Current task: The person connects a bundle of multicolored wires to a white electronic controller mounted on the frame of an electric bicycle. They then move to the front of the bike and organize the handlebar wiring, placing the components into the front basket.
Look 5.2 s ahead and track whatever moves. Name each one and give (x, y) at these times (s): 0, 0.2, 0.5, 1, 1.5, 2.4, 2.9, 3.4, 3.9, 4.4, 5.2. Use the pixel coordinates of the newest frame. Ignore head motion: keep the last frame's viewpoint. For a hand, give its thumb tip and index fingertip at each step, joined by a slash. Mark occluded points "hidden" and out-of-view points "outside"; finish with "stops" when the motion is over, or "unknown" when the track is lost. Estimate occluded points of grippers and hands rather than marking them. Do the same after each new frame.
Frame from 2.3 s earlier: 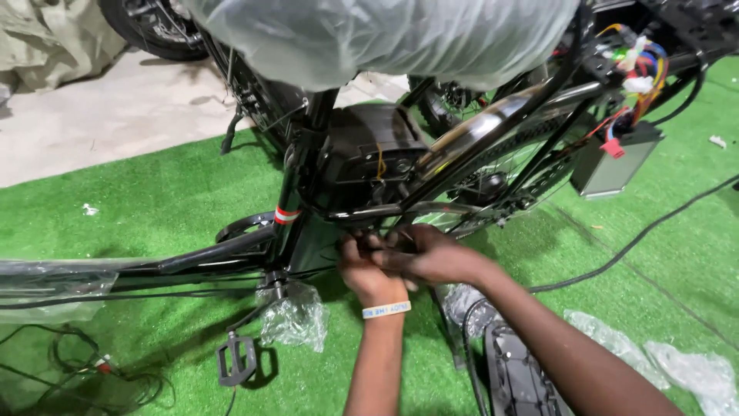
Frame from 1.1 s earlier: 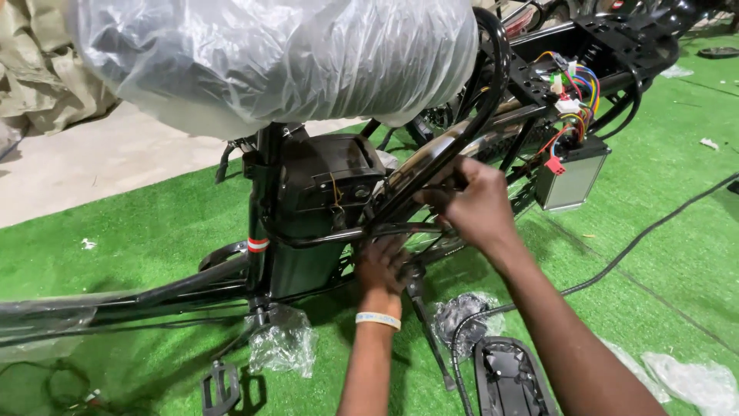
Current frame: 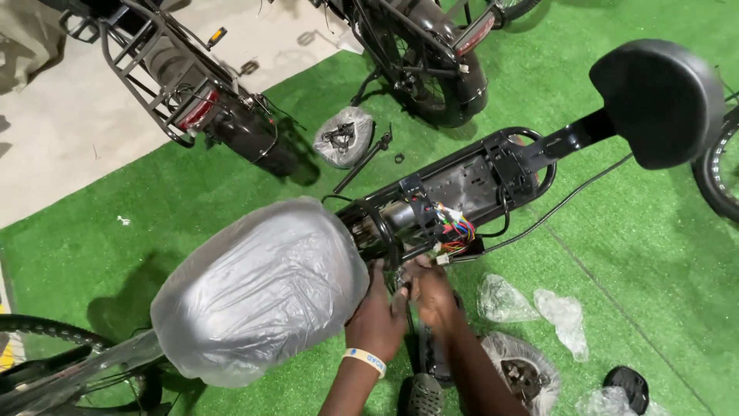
multicolored wire bundle: (453, 229) (453, 229) (453, 229) (453, 229) (453, 229) (453, 229) (453, 229) (453, 229) (453, 229) (451, 214) (458, 232)
black cable with red connectors: (401, 277) hidden hidden hidden hidden (395, 214) (405, 213) (452, 253) (432, 223) (400, 226) (419, 226)
left hand: (400, 287)/(372, 259) (419, 258)/(384, 247) (372, 197)/(363, 199) (406, 239)/(394, 225) (380, 217)/(375, 224) (386, 215)/(385, 211) (408, 218)/(399, 224) (452, 263)/(449, 261) (442, 219)/(446, 215) (410, 219)/(404, 218) (424, 227)/(436, 216)
right hand: (407, 264)/(406, 252) (418, 258)/(391, 241) (406, 240)/(403, 231) (402, 259)/(407, 249) (409, 252)/(404, 254) (379, 238)/(379, 221) (378, 248)/(370, 240) (454, 247)/(445, 239) (443, 232)/(434, 232) (433, 234)/(442, 225) (512, 238)/(522, 226)

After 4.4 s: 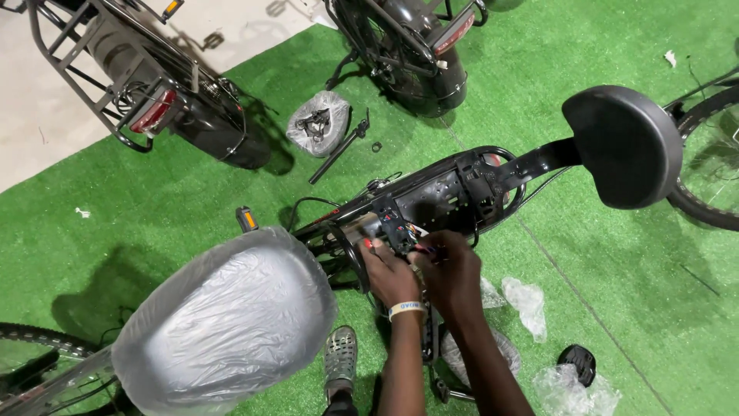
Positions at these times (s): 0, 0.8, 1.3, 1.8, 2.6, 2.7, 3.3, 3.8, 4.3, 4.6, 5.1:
silver-white controller box: (438, 259) (438, 259) (444, 270) (522, 181) (510, 168) stops
multicolored wire bundle: (418, 238) (425, 252) (425, 252) (438, 216) (438, 207) (438, 207) (438, 207) (438, 207) (439, 209) (441, 205) (440, 210)
black cable with red connectors: (369, 244) (389, 245) (385, 244) (387, 243) (385, 243) (383, 239) (381, 242) (378, 252) (397, 252) (410, 248) (413, 258)
left hand: (379, 239)/(374, 234) (393, 246)/(405, 235) (389, 249)/(402, 238) (390, 251)/(395, 235) (386, 244)/(387, 230) (387, 242)/(386, 229) (387, 239)/(393, 229) (386, 235)/(380, 230) (410, 236)/(408, 226) (421, 231)/(428, 222) (431, 245)/(435, 253)
right hand: (401, 259)/(409, 249) (477, 258)/(486, 247) (457, 257)/(436, 254) (494, 173)/(562, 189) (423, 231)/(417, 235) (413, 225)/(420, 245) (411, 231)/(408, 231) (425, 240)/(420, 237) (510, 225)/(499, 226) (505, 218)/(500, 218) (474, 231)/(476, 223)

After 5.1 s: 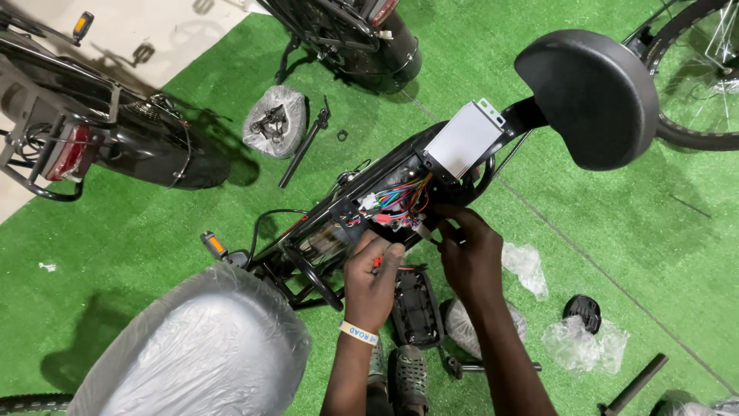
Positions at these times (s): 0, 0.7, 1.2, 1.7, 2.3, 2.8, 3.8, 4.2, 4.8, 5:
multicolored wire bundle: (398, 202) (396, 197) (397, 191) (396, 191) (395, 191) stops
black cable with red connectors: (376, 263) (373, 245) (370, 237) (367, 237) (364, 235) (359, 240) (367, 231) (367, 231) (378, 235) (359, 272)
left hand: (394, 246)/(401, 253) (401, 233)/(395, 234) (394, 221)/(397, 214) (397, 221)/(396, 213) (396, 223)/(395, 215) (386, 223)/(388, 214) (384, 215)/(393, 215) (384, 216)/(392, 217) (388, 217)/(392, 213) (365, 246)/(363, 229)
right hand: (440, 219)/(441, 208) (417, 209)/(418, 204) (409, 217)/(407, 206) (407, 214)/(409, 204) (400, 218)/(407, 212) (404, 211)/(408, 207) (399, 218)/(405, 212) (400, 220)/(405, 213) (399, 218)/(402, 208) (402, 205)/(406, 196)

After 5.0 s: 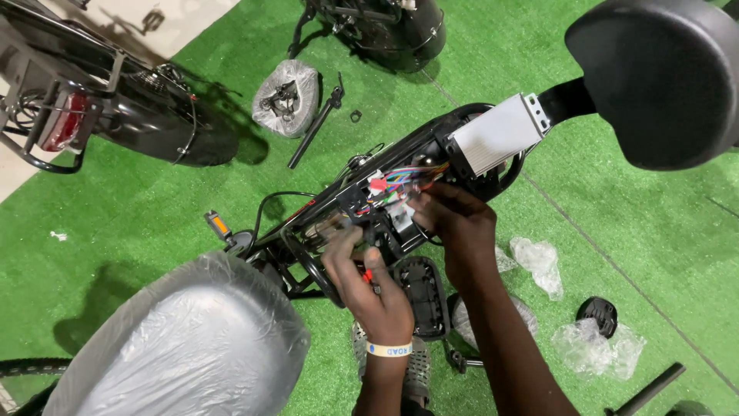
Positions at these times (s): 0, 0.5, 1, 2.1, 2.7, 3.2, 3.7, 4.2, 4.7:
black cable with red connectors: (367, 275) (359, 247) (364, 248) (356, 249) (394, 218) stops
left hand: (375, 248)/(374, 228) (351, 243)/(360, 239) (371, 245)/(364, 235) (363, 247)/(353, 230) (366, 244)/(372, 244) (379, 227)/(373, 230) (362, 244)/(375, 237) (378, 236)/(371, 238) (382, 234)/(371, 240)
right hand: (417, 202)/(423, 192) (412, 215)/(427, 189) (398, 227)/(384, 216) (389, 232)/(383, 231) (387, 216)/(392, 229) (381, 228)/(373, 227) (389, 224)/(384, 225) (385, 221)/(378, 215) (393, 224)/(386, 225)

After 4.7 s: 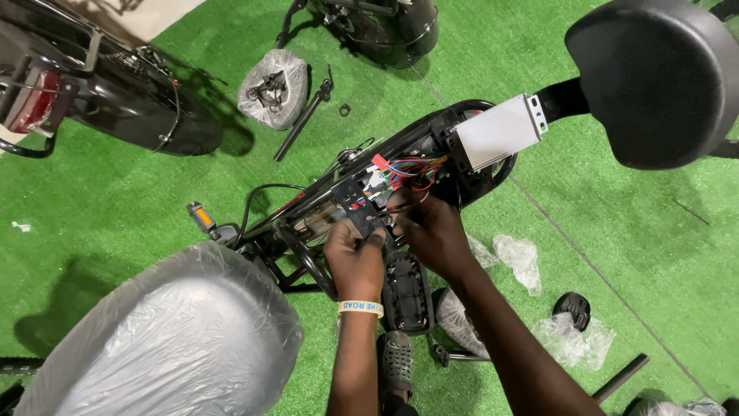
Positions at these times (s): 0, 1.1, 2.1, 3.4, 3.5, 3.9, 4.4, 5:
black cable with red connectors: (393, 209) (375, 206) (423, 241) (381, 182) (385, 186) (354, 172) (359, 171) (367, 172)
left hand: (381, 227)/(370, 232) (370, 216)/(368, 225) (396, 257)/(374, 224) (377, 190)/(387, 201) (381, 192)/(391, 202) (361, 184)/(374, 193) (359, 179)/(372, 188) (371, 179)/(380, 192)
right hand: (394, 216)/(387, 217) (373, 201)/(381, 210) (427, 239)/(425, 239) (430, 201)/(426, 192) (437, 202)/(430, 192) (451, 212)/(448, 194) (430, 193)/(427, 184) (441, 191)/(427, 201)

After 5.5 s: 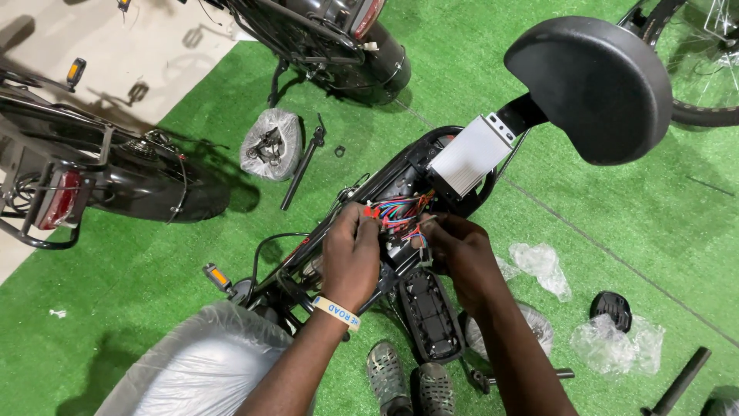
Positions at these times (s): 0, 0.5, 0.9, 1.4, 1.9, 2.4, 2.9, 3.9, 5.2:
black cable with red connectors: (369, 213) (379, 224) (380, 233) (380, 231) (378, 229) (379, 228) (393, 220) (378, 230) (375, 233)
left hand: (367, 220)/(376, 226) (391, 243)/(395, 221) (404, 224)/(400, 232) (394, 234)/(400, 229) (393, 231)/(400, 230) (391, 235)/(401, 242) (391, 231)/(410, 214) (404, 243)/(400, 231) (399, 241)/(401, 235)
right hand: (416, 221)/(421, 222) (425, 218)/(427, 220) (417, 212)/(424, 223) (412, 238)/(417, 222) (403, 240)/(391, 232) (407, 246)/(412, 226) (414, 226)/(416, 223) stops

